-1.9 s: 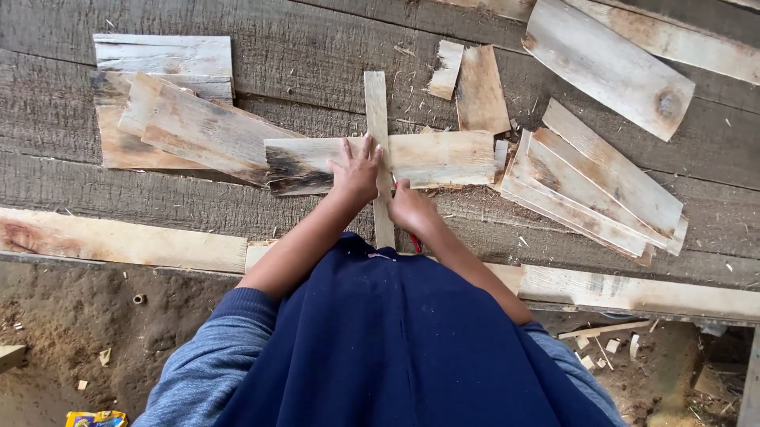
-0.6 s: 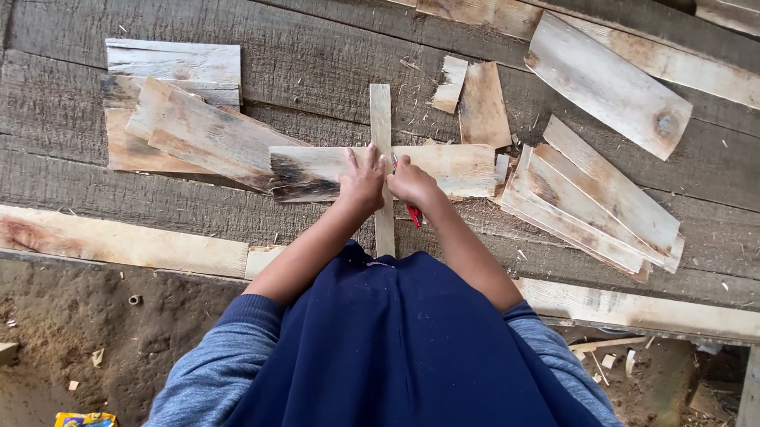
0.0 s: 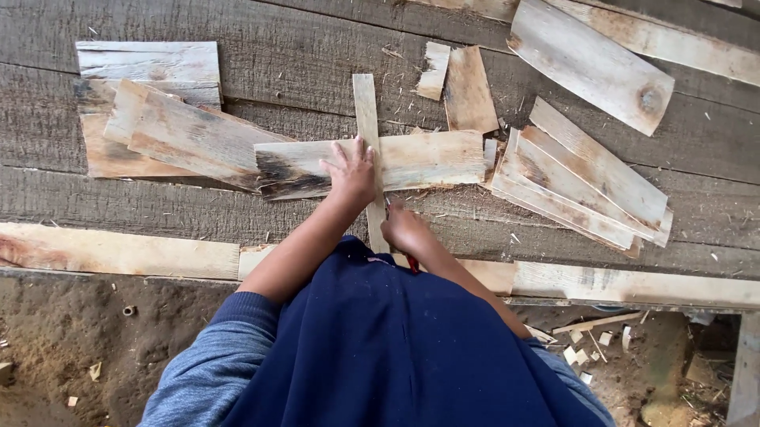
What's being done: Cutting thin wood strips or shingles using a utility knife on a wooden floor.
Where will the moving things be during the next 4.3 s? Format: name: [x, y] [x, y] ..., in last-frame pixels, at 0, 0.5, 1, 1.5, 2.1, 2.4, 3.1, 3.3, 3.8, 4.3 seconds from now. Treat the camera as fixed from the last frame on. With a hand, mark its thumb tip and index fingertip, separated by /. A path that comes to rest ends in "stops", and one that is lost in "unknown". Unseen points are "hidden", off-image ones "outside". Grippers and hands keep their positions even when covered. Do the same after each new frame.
red utility knife: [410, 256] [396, 185] [397, 186] [408, 218] [405, 209] [396, 184] [408, 223] [411, 243] [457, 170] [488, 149]
right hand: [383, 223]/[398, 213] [379, 164]/[394, 158] [378, 159]/[391, 154] [381, 186]/[396, 177] [393, 192]/[403, 189] [380, 165]/[393, 160] [383, 190]/[396, 182] [385, 212]/[400, 200] [450, 173]/[455, 169] [473, 149]/[482, 143]

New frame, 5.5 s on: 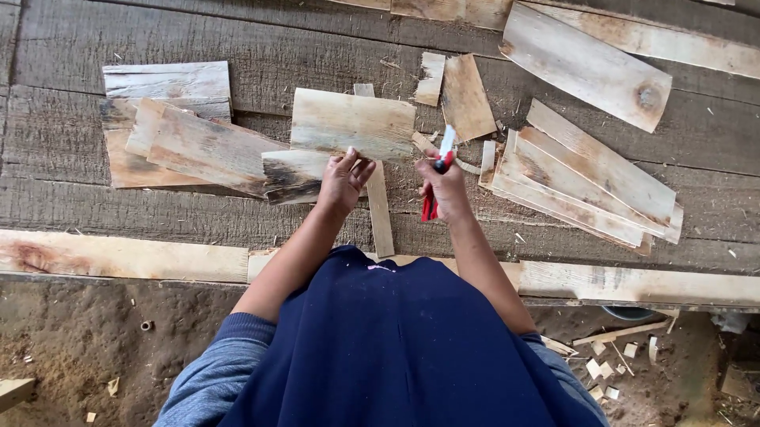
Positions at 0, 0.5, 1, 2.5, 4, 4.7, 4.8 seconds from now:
red utility knife: [438, 173] [432, 186] [434, 187] [420, 175] [439, 187] [451, 182] [440, 184]
narrow wooden straightedge: [375, 174] [375, 174] [375, 174] [375, 174] [441, 140] [459, 128] [440, 131]
wood shingle with black stain: [306, 176] [306, 176] [306, 176] [306, 176] [306, 176] [362, 151] [365, 158]
pale rectangular wood shingle: [353, 123] [361, 154] [353, 165] [352, 164] [284, 139] [270, 132] [270, 132]
left hand: [350, 149]/[346, 157] [391, 180]/[392, 196] [387, 180]/[391, 138] [388, 181]/[397, 160] [356, 156]/[355, 138] [332, 172]/[327, 174] [334, 180]/[334, 184]
right hand: [418, 160]/[428, 155] [416, 177]/[428, 171] [418, 178]/[431, 173] [414, 182]/[429, 174] [430, 191]/[435, 186] [445, 182]/[451, 172] [433, 185]/[438, 176]

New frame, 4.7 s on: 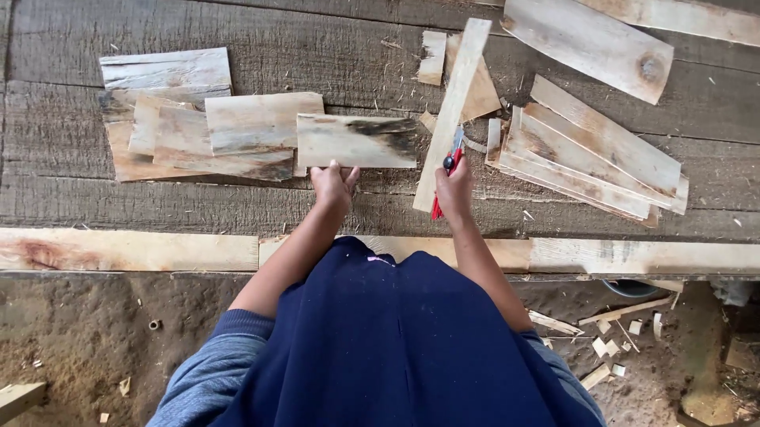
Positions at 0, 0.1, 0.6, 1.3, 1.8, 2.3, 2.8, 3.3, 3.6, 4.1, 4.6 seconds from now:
red utility knife: [449, 170] [438, 172] [408, 188] [395, 191] [395, 194] [425, 195] [425, 159] [400, 153] [395, 158] [410, 205] [407, 219]
narrow wooden straightedge: [451, 115] [433, 119] [386, 151] [381, 146] [381, 146] [381, 147] [383, 152] [379, 152] stops
wood shingle with black stain: [356, 141] [358, 148] [365, 156] [367, 154] [366, 154] [364, 153] [360, 155] [352, 159] stops
left hand: [328, 163]/[324, 165] [330, 171]/[331, 174] [373, 165]/[373, 143] [382, 181]/[380, 147] [382, 181]/[380, 147] [381, 179]/[379, 146] [361, 169]/[378, 152] [378, 184]/[374, 145] [378, 185]/[376, 145] [372, 185]/[375, 143] [371, 183]/[373, 143]
right hand: [442, 170]/[449, 160] [430, 174]/[436, 164] [394, 193]/[399, 178] [385, 206]/[398, 178] [381, 209]/[397, 178] [411, 191]/[421, 182] [411, 150]/[420, 147] [388, 155]/[399, 148] [383, 156]/[398, 143] [382, 176]/[400, 157] [391, 212]/[405, 200]

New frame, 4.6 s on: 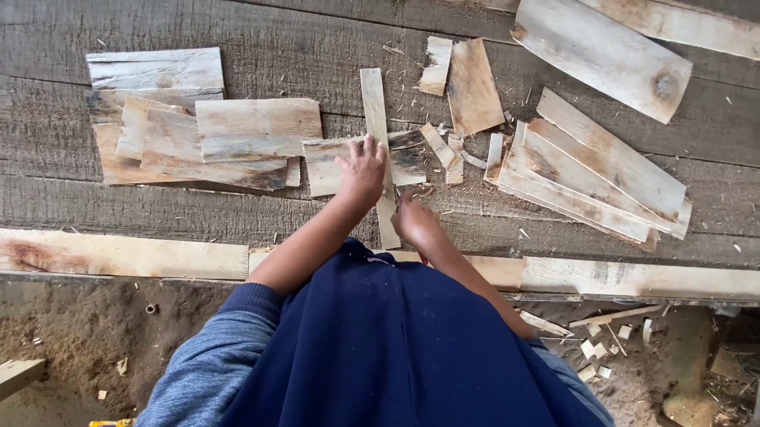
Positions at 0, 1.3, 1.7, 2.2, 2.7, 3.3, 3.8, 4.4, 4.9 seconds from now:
red utility knife: [411, 225] [416, 221] [417, 232] [410, 224] [422, 248] [460, 216] stops
narrow wooden straightedge: [381, 158] [379, 160] [382, 162] [382, 163] [381, 160] [389, 156] [458, 127] stops
wood shingle with black stain: [359, 163] [356, 165] [358, 168] [360, 170] [360, 165] [369, 173] [369, 176] [375, 196] [372, 200]
left hand: [375, 187]/[378, 146] [379, 190]/[381, 149] [378, 192]/[381, 151] [381, 193]/[380, 152] [381, 192]/[379, 149] [372, 173]/[365, 146] [376, 153]/[368, 155] [398, 174]/[381, 177] [388, 163]/[369, 171]
right hand: [395, 217]/[409, 206] [392, 188]/[407, 179] [391, 196]/[405, 189] [394, 210]/[410, 203] [395, 220]/[411, 212] [380, 215]/[396, 184] [427, 155]/[437, 151] [422, 172]/[423, 174] [428, 161]/[430, 169]

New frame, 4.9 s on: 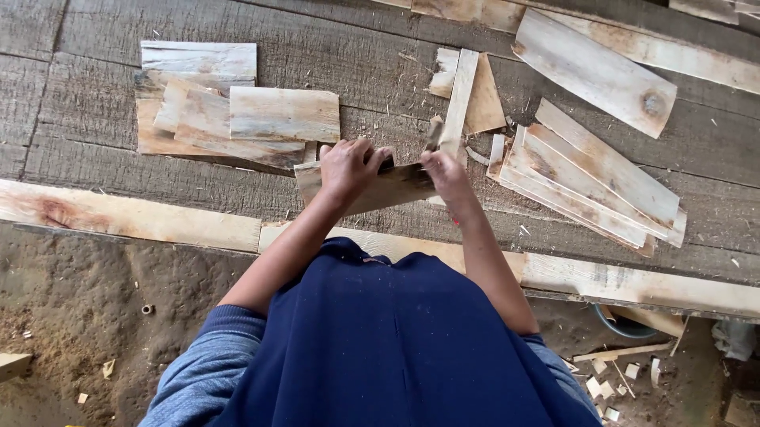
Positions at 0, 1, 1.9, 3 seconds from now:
red utility knife: [456, 221] hidden [449, 177] [412, 161]
wood shingle with black stain: [368, 189] [380, 155] [348, 147] [341, 159]
small black-stained wood offcut: hidden [434, 177] [406, 151] [406, 151]
left hand: [385, 152]/[367, 161] [347, 150]/[341, 145] [329, 146]/[324, 146] [327, 171]/[299, 158]
right hand: [423, 151]/[425, 163] [421, 171]/[423, 167] [444, 181]/[448, 169] [412, 172]/[415, 158]

